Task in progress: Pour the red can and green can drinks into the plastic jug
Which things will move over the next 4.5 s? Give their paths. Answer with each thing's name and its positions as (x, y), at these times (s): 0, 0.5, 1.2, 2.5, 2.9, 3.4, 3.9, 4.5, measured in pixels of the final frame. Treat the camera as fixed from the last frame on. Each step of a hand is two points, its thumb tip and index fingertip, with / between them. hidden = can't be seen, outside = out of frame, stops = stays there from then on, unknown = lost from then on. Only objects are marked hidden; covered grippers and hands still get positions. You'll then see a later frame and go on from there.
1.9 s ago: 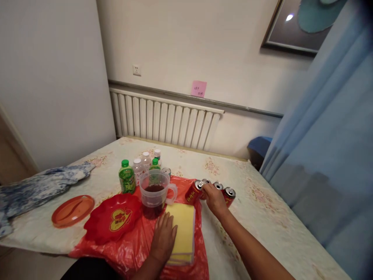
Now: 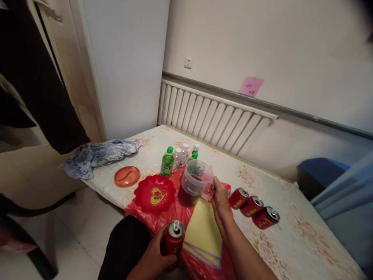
red drink can: (173, 240) (173, 243) (181, 249) (184, 250) (184, 250) (185, 250) (184, 250) (179, 247)
clear plastic jug: (195, 183) (204, 182) (219, 212) (223, 214) (224, 214) (221, 211) (221, 210) (232, 201)
left hand: (170, 258)/(173, 224) (172, 260)/(172, 225) (182, 267)/(182, 232) (187, 264)/(184, 232) (187, 265)/(184, 233) (188, 265)/(185, 233) (188, 264)/(184, 233) (184, 263)/(180, 232)
right hand: (215, 177)/(215, 188) (227, 178)/(228, 189) (249, 211)/(251, 227) (257, 218)/(253, 233) (257, 219)/(253, 234) (252, 210)/(248, 227) (252, 208)/(248, 225) (268, 203)/(268, 220)

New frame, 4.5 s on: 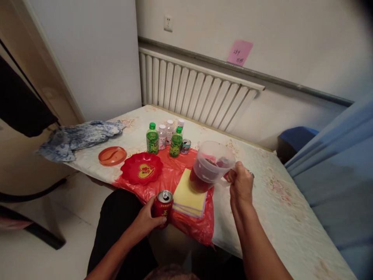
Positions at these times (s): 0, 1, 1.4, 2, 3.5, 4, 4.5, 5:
red drink can: (163, 207) (186, 174) (189, 171) (188, 173) stops
clear plastic jug: (210, 166) (230, 191) (222, 188) (215, 187) (207, 183) stops
left hand: (166, 217)/(164, 196) (186, 185)/(188, 167) (187, 180)/(191, 164) (185, 181)/(189, 165) stops
right hand: (237, 162)/(236, 176) (260, 177)/(266, 198) (248, 173)/(255, 194) (236, 172)/(247, 190) (221, 165)/(233, 179) (219, 164)/(231, 178) stops

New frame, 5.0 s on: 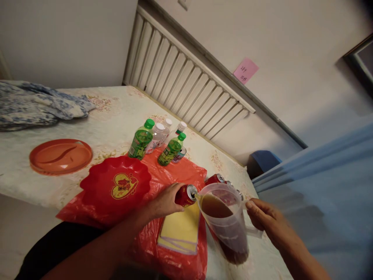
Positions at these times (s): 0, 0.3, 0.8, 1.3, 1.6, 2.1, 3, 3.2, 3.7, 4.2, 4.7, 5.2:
red drink can: (186, 195) (187, 195) (186, 195) (187, 195) (187, 196) (186, 196) (186, 196) (186, 195) (187, 199) (190, 210) (190, 215) (190, 214)
clear plastic jug: (224, 222) (224, 222) (224, 222) (224, 222) (223, 222) (223, 222) (219, 220) (219, 219) (220, 200) (201, 168) (181, 166) (178, 170)
left hand: (182, 208)/(188, 187) (182, 208)/(188, 186) (182, 208)/(188, 187) (182, 209)/(188, 186) (182, 209)/(188, 186) (182, 209)/(188, 187) (182, 208)/(188, 186) (182, 208)/(188, 186) (182, 215)/(189, 191) (183, 230)/(193, 201) (184, 235)/(192, 205) (184, 233)/(192, 205)
right hand: (246, 201)/(256, 218) (246, 200)/(255, 218) (245, 200)/(256, 218) (244, 200)/(256, 218) (244, 200)/(255, 218) (244, 200)/(254, 217) (244, 204)/(250, 221) (244, 205)/(250, 222) (250, 189)/(253, 205) (225, 159)/(227, 170) (205, 159)/(207, 169) (202, 165)/(200, 173)

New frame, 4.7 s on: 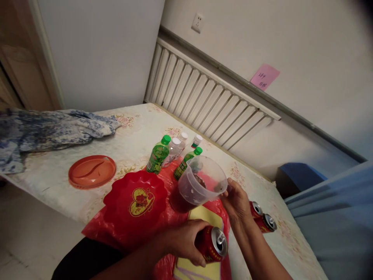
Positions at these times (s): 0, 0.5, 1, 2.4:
red drink can: (211, 243) (211, 243) (211, 235) (240, 258)
left hand: (205, 271)/(213, 230) (205, 268)/(212, 230) (206, 257)/(215, 224) (194, 233)/(194, 227)
right hand: (227, 178)/(228, 189) (222, 184)/(220, 192) (231, 238)/(230, 222) (239, 269)/(244, 243)

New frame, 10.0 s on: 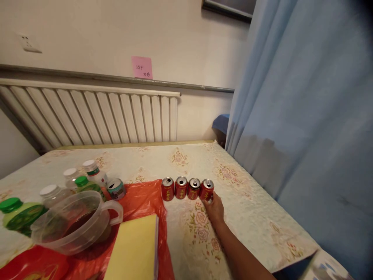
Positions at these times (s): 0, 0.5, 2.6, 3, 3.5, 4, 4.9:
green drink can: (116, 189) (116, 189) (134, 201) (140, 249) outside outside outside
right hand: (204, 199)/(209, 191) (203, 201)/(208, 195) (135, 202)/(134, 184) (146, 252)/(145, 222) outside/(126, 262) outside/(120, 279) outside/(118, 275)

